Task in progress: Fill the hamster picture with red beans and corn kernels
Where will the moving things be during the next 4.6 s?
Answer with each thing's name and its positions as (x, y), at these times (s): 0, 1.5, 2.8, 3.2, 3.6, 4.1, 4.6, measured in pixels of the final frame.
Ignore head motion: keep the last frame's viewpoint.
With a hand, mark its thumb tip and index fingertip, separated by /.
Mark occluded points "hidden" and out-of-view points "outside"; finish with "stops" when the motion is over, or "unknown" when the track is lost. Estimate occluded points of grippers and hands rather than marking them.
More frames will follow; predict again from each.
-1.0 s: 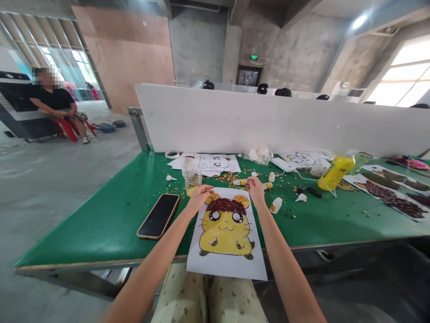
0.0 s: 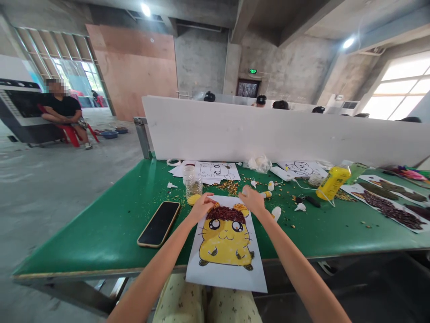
small white glue bottle with yellow label: hidden (236, 189) (267, 205) (272, 203) (272, 197) (271, 194) (269, 197)
right hand: (241, 192)/(245, 193) (242, 187)/(241, 188) (273, 204)/(267, 195) (288, 196)/(268, 195) (289, 193)/(267, 187) (287, 188)/(269, 188) (281, 194)/(270, 191)

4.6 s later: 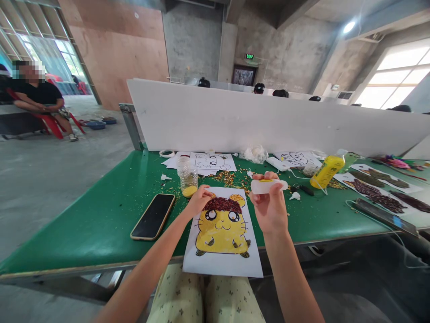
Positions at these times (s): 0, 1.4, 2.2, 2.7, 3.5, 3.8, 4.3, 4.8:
small white glue bottle with yellow label: (267, 186) (273, 185) (261, 215) (257, 213) (259, 211) (257, 211) stops
right hand: (280, 181)/(268, 179) (264, 189)/(277, 178) (259, 221)/(259, 205) (261, 216)/(256, 206) (262, 211)/(262, 205) (260, 212)/(261, 206) (260, 213)/(260, 209) (258, 213)/(259, 210)

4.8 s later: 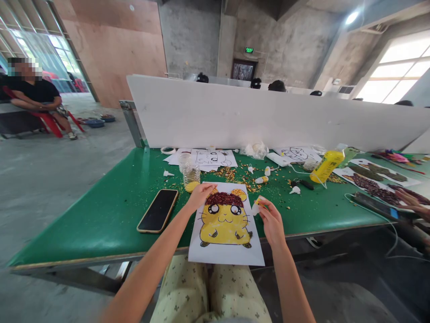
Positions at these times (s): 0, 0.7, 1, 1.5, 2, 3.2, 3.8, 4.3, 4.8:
small white glue bottle with yellow label: (257, 206) (250, 183) (233, 174) (232, 180) (232, 180) (231, 180) stops
left hand: (216, 186)/(218, 186) (217, 189)/(216, 191) (212, 185)/(214, 190) (209, 189)/(208, 193) (212, 194)/(205, 198) (209, 189)/(211, 191) (213, 194)/(209, 203) (213, 198)/(211, 201) (213, 199)/(210, 199)
right hand: (260, 206)/(260, 203) (245, 185)/(245, 180) (229, 178)/(228, 171) (228, 181)/(227, 176) (228, 182)/(228, 176) (227, 185)/(227, 177) stops

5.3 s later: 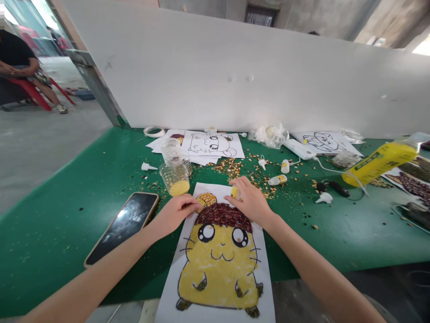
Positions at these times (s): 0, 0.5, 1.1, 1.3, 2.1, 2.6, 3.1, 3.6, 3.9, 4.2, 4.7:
small white glue bottle with yellow label: (234, 191) (244, 189) (242, 194) (241, 191) (246, 187) (260, 185) (258, 171) (263, 171) (260, 181) (255, 182) (254, 184)
left hand: (201, 206)/(201, 212) (203, 213)/(197, 214) (203, 209)/(199, 211) (204, 208)/(202, 214) (203, 208)/(201, 213) (202, 206)/(200, 211) (203, 209)/(197, 212) (203, 210)/(196, 211) (200, 204)/(202, 206) stops
right hand: (228, 194)/(231, 184) (243, 176)/(242, 186) (242, 177)/(244, 189) (235, 182)/(239, 192) (249, 170)/(243, 182) (260, 164)/(250, 177) (261, 169)/(260, 157) (271, 168)/(269, 151) (261, 166)/(253, 163) (259, 175)/(251, 166) (257, 174)/(248, 168)

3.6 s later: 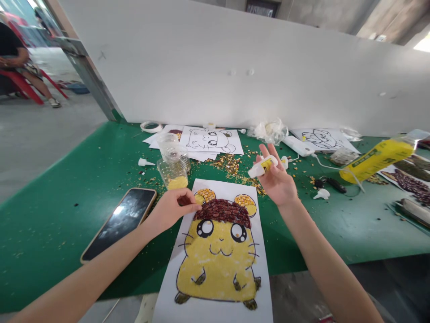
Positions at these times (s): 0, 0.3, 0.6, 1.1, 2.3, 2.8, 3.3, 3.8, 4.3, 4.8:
small white glue bottle with yellow label: (263, 167) (259, 177) (254, 178) (253, 180) (249, 177) (245, 183) (244, 180) (245, 182) (238, 179) (234, 187)
left hand: (202, 206)/(195, 207) (199, 200)/(201, 201) (200, 202)/(202, 201) (201, 203)/(203, 199) (197, 199)/(202, 192) (197, 201)/(201, 192) (196, 204)/(201, 195) (192, 209)/(202, 201) (187, 209)/(201, 204) (186, 209)/(201, 207)
right hand: (271, 164)/(269, 147) (260, 162)/(252, 158) (258, 170)/(250, 162) (256, 170)/(248, 163) (250, 174)/(247, 160) (248, 173)/(239, 170) (242, 177)/(244, 169) (241, 173)/(243, 175) (229, 184)/(239, 181) (228, 190)/(235, 183)

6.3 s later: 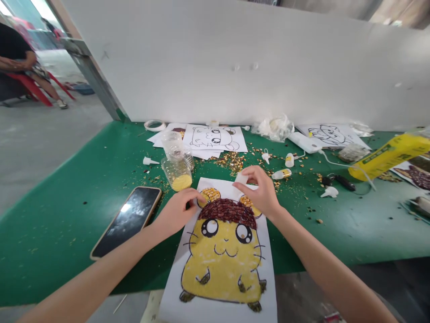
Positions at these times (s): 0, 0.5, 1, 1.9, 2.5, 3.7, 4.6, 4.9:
small white glue bottle with yellow label: (241, 180) (256, 170) (257, 172) (254, 178) stops
smartphone in a tan case: (128, 222) (128, 222) (128, 222) (128, 222) (128, 222) (128, 216) (134, 232) (135, 234)
left hand: (193, 205)/(206, 205) (195, 202)/(207, 204) (197, 201)/(206, 203) (198, 199)/(204, 199) (195, 196)/(204, 200) (150, 209)/(127, 187) (128, 204)/(130, 205) (123, 209)/(125, 199)
right hand: (234, 186)/(242, 180) (263, 165)/(258, 161) (264, 165)/(259, 156) (252, 173)/(256, 167) (243, 181)/(250, 173) (240, 180)/(245, 174) stops

